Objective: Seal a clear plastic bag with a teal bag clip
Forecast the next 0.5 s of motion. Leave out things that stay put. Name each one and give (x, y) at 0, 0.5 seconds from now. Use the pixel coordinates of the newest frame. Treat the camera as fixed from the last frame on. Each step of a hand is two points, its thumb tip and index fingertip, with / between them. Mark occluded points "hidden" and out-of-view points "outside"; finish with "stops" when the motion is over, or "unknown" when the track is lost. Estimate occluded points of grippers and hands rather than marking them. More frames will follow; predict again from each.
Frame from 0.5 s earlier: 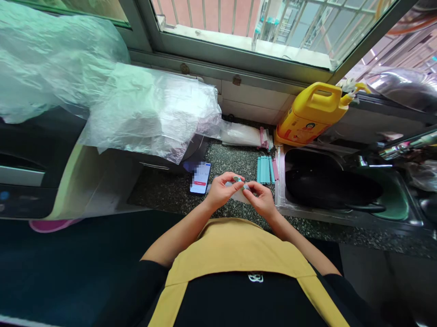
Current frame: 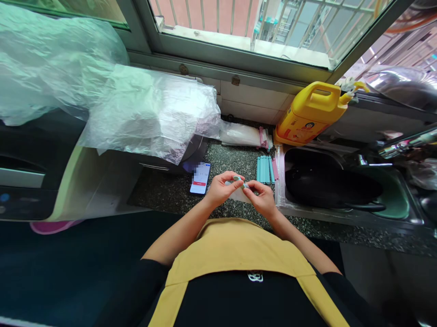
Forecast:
teal bag clip: (242, 183) (259, 159)
small clear plastic bag: (240, 194) (253, 183)
left hand: (245, 182)/(244, 180) (247, 184)/(236, 193)
right hand: (243, 187)/(243, 190) (262, 167)/(258, 165)

